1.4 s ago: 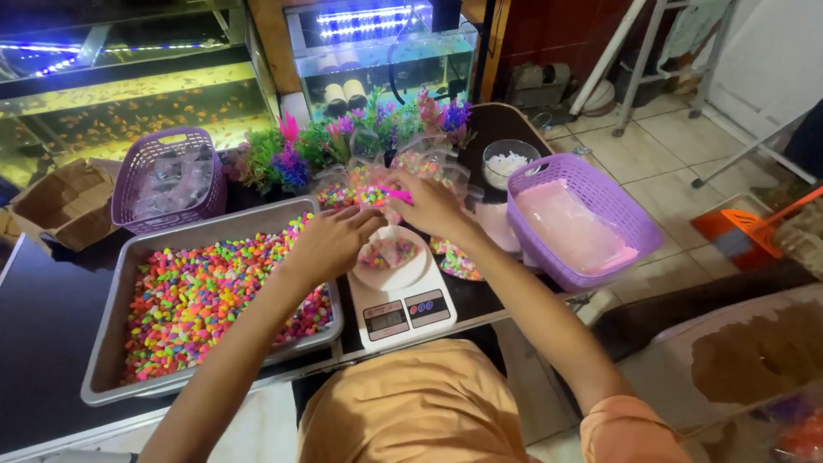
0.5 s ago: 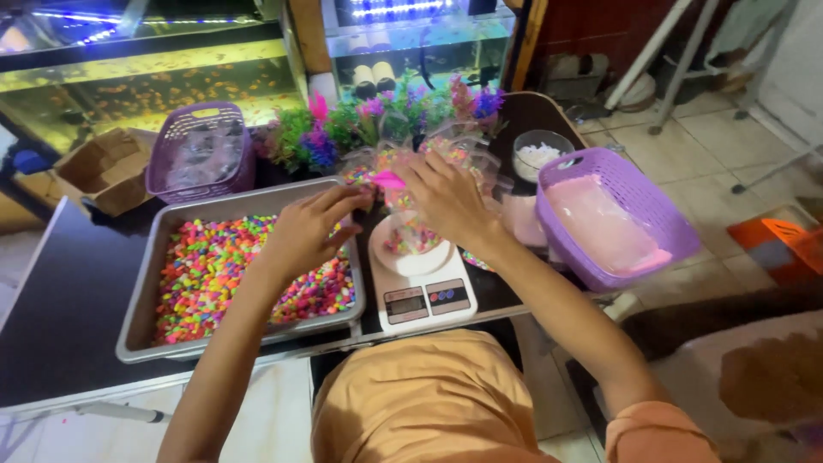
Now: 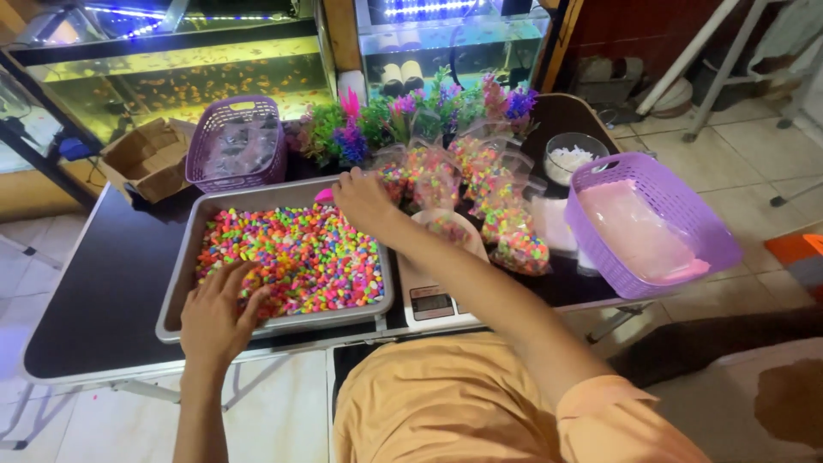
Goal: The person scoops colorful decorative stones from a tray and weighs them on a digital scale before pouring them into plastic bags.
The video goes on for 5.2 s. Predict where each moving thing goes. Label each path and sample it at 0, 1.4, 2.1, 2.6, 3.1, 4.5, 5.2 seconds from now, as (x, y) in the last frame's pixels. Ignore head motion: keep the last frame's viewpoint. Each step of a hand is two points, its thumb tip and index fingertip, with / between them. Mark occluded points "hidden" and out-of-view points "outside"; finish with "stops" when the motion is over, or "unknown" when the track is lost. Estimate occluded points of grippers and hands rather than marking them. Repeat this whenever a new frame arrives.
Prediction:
pink plastic scoop: (325, 195) (323, 252) (424, 170) (449, 183) (435, 167) (329, 256) (323, 254)
left hand: (271, 292)/(255, 264) (326, 291)/(307, 237) (403, 251)/(414, 199) (430, 213)/(424, 215) (428, 215)/(425, 212) (301, 279)/(284, 257) (315, 293)/(293, 246)
right hand: (345, 198)/(342, 192) (329, 258)/(331, 268) (443, 174)/(441, 185) (461, 192)/(460, 191) (456, 173)/(457, 162) (332, 268)/(335, 259) (321, 272)/(319, 260)

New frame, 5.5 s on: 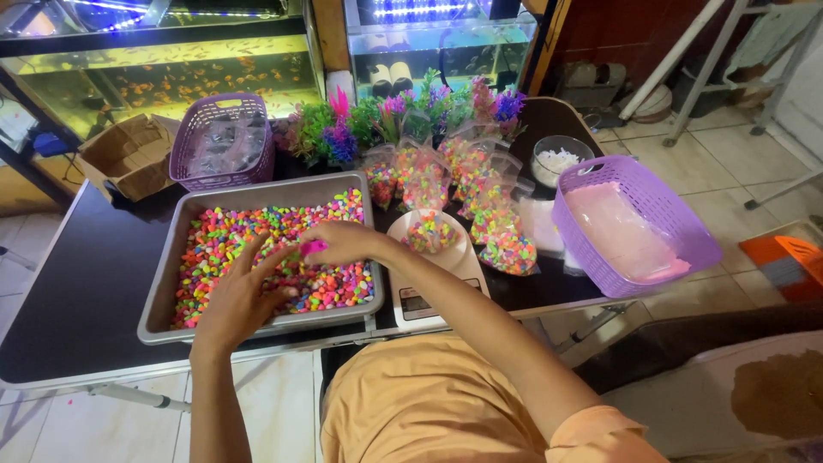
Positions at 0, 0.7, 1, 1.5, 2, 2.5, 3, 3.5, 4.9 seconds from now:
pink plastic scoop: (309, 248) (307, 242) (310, 240) (312, 234) (441, 177) (448, 186) (435, 188) (482, 165) (468, 201)
left hand: (297, 295)/(297, 249) (297, 292)/(283, 249) (295, 285)/(265, 239) (300, 286)/(265, 230) (297, 290)/(283, 233) (407, 238)/(423, 206) (414, 205)/(412, 212) (417, 224)/(404, 188) (416, 252)/(423, 191)
right hand: (304, 266)/(300, 256) (304, 252)/(298, 246) (306, 251)/(303, 241) (308, 247)/(303, 233) (442, 195)/(439, 180) (451, 200)/(452, 189) (452, 196)/(447, 182) (456, 188)/(478, 185) (444, 261)/(468, 198)

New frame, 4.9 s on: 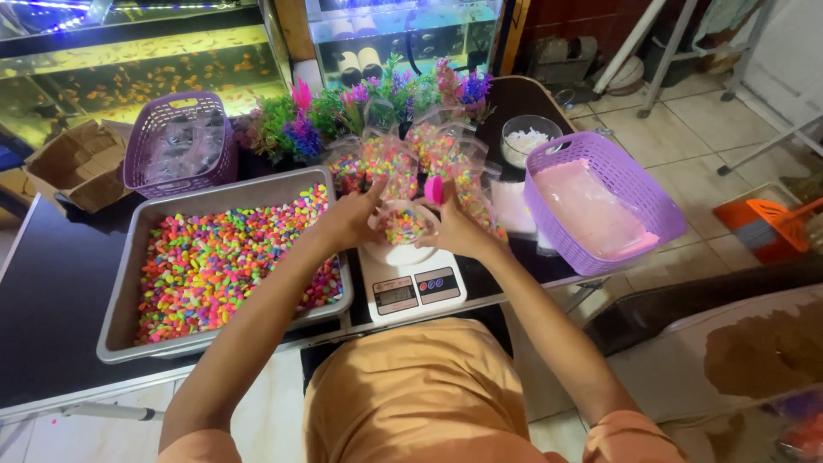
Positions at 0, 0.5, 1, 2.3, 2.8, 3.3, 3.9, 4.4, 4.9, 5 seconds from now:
pink plastic scoop: (435, 190) (370, 221) (330, 264) (251, 260) (251, 257) (251, 255) (330, 211) (416, 181) (412, 184) (408, 187)
left hand: (385, 247)/(388, 184) (268, 297)/(252, 248) (242, 286)/(243, 266) (231, 289)/(224, 251) (231, 288)/(220, 250) (241, 286)/(214, 249) (237, 284)/(172, 246) (368, 255)/(383, 221) (377, 211)/(374, 219) (378, 212)/(374, 221)
right hand: (415, 253)/(435, 187) (386, 232)/(382, 225) (345, 256)/(334, 246) (253, 268)/(242, 252) (253, 262)/(243, 246) (254, 261)/(244, 246) (346, 217)/(331, 201) (424, 193)/(414, 174) (420, 189)/(413, 174) (416, 192)/(409, 179)

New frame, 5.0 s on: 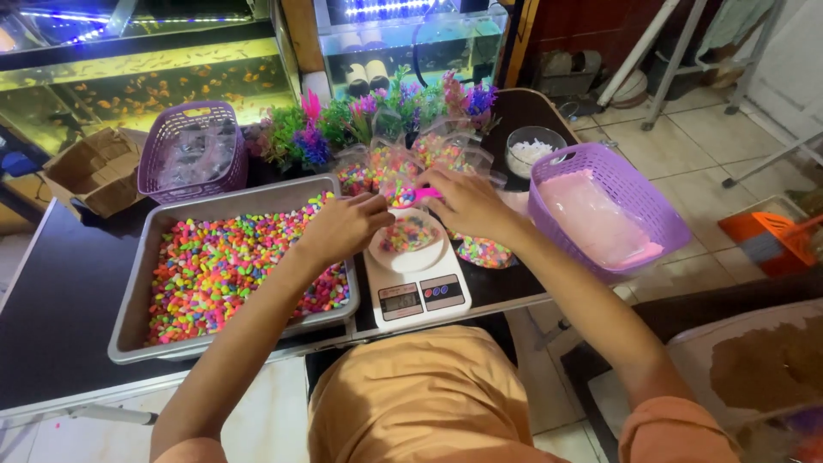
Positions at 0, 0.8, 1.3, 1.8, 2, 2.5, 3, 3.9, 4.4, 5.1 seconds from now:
pink plastic scoop: (414, 195) (380, 195) (282, 204) (273, 267) (274, 278) (273, 260) (271, 248) stops
left hand: (384, 219)/(379, 228) (309, 265)/(308, 229) (170, 297)/(172, 293) (177, 293)/(174, 296) (182, 291)/(178, 294) (272, 273)/(270, 242) (255, 269)/(245, 242) (240, 262)/(230, 252) (271, 286)/(251, 244) (273, 291)/(248, 241)
right hand: (422, 200)/(415, 187) (407, 201)/(405, 195) (300, 204)/(301, 201) (291, 283)/(302, 281) (283, 286)/(300, 281) (270, 279)/(281, 276) (266, 258)/(272, 262) (273, 269)/(264, 263) (268, 270)/(272, 267) (266, 264)/(263, 257)

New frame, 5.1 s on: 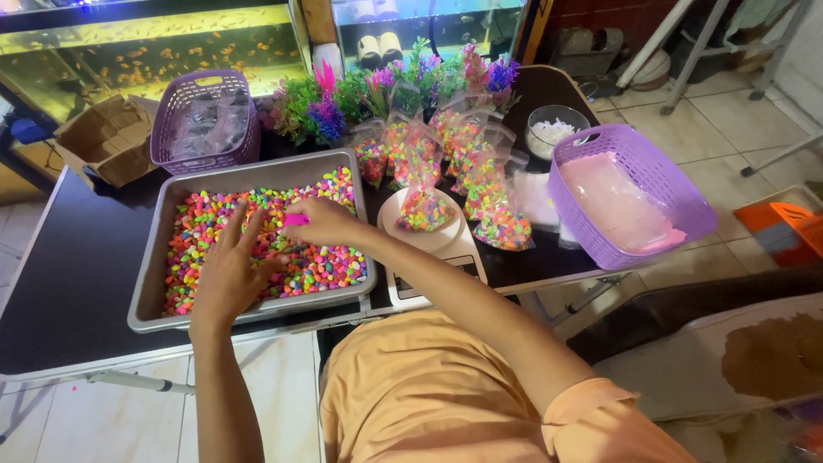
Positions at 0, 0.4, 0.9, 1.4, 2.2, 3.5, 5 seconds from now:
pink plastic scoop: (291, 220) (291, 220) (290, 220) (288, 220) (399, 178) (440, 171) (433, 179)
left hand: (291, 263)/(265, 212) (298, 268)/(268, 207) (292, 260)/(243, 209) (287, 259)/(239, 211) (292, 241)/(274, 194) (403, 200)/(405, 204) (403, 198)/(415, 153)
right hand: (284, 236)/(280, 229) (283, 236)/(285, 229) (280, 236)/(283, 230) (278, 234)/(281, 228) (408, 201)/(400, 180) (438, 190)/(436, 172) (416, 243)/(435, 185)

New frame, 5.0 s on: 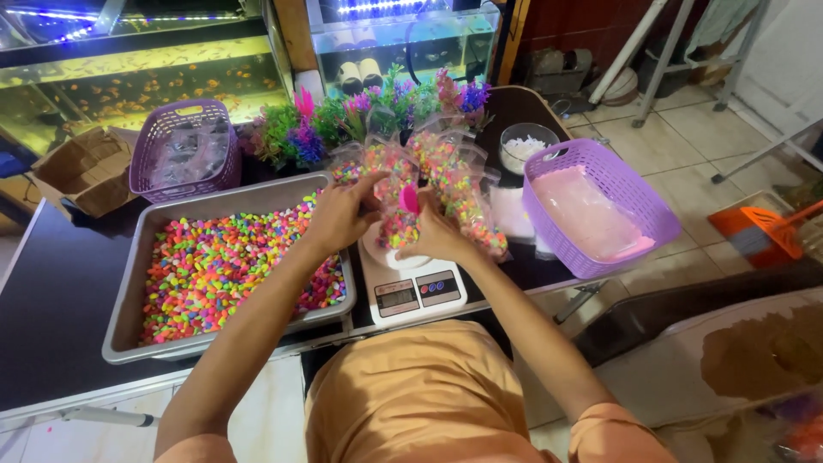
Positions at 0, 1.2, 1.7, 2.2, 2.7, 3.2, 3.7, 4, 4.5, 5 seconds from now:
pink plastic scoop: (410, 199) (458, 190) (323, 277) (309, 286) (267, 281) (262, 269) (265, 256) (336, 212) (413, 170) (406, 188)
left hand: (381, 219)/(390, 176) (349, 240)/(346, 188) (246, 297)/(244, 274) (241, 289)/(239, 272) (241, 288)/(243, 267) (253, 301)/(242, 254) (260, 302)/(236, 258) (256, 297)/(241, 250) (385, 205)/(394, 194) (370, 208)/(394, 206)
right hand: (396, 263)/(413, 206) (442, 194)/(433, 198) (345, 275)/(346, 262) (322, 288)/(328, 276) (288, 288)/(279, 269) (277, 278)/(281, 266) (282, 264)/(282, 258) (350, 222)/(344, 210) (422, 180)/(422, 170) (422, 200)/(419, 187)

